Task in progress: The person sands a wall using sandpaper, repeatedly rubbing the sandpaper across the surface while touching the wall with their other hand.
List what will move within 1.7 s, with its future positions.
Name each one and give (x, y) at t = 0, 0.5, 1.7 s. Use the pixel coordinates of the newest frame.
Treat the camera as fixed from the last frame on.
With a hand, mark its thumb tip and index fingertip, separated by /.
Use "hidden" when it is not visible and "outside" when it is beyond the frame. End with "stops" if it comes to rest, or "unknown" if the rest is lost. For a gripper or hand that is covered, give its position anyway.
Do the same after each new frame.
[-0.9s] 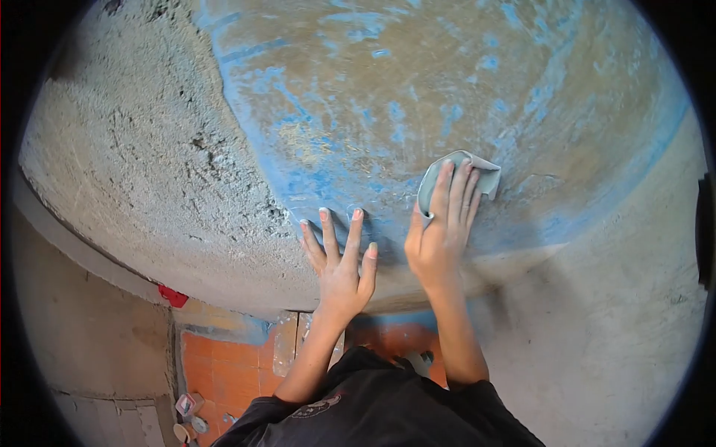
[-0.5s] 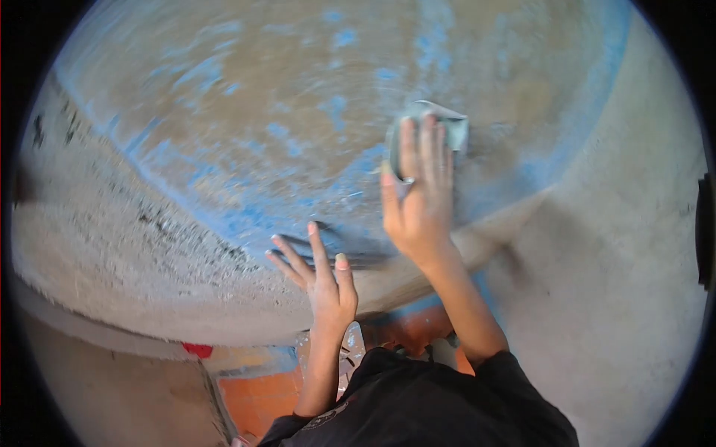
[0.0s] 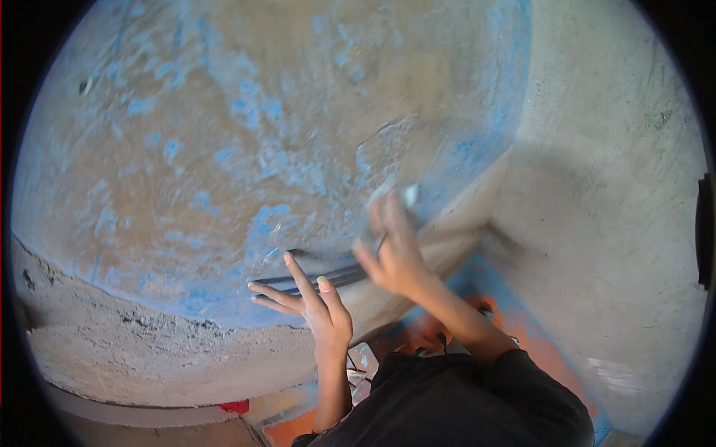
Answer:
folded gray-blue sandpaper: (395, 201) (500, 89) (324, 161)
left hand: (320, 282)/(285, 257) (432, 193)/(395, 171) (385, 166)/(330, 152)
right hand: (361, 246)/(374, 199) (469, 106)/(483, 80) (388, 183)/(369, 181)

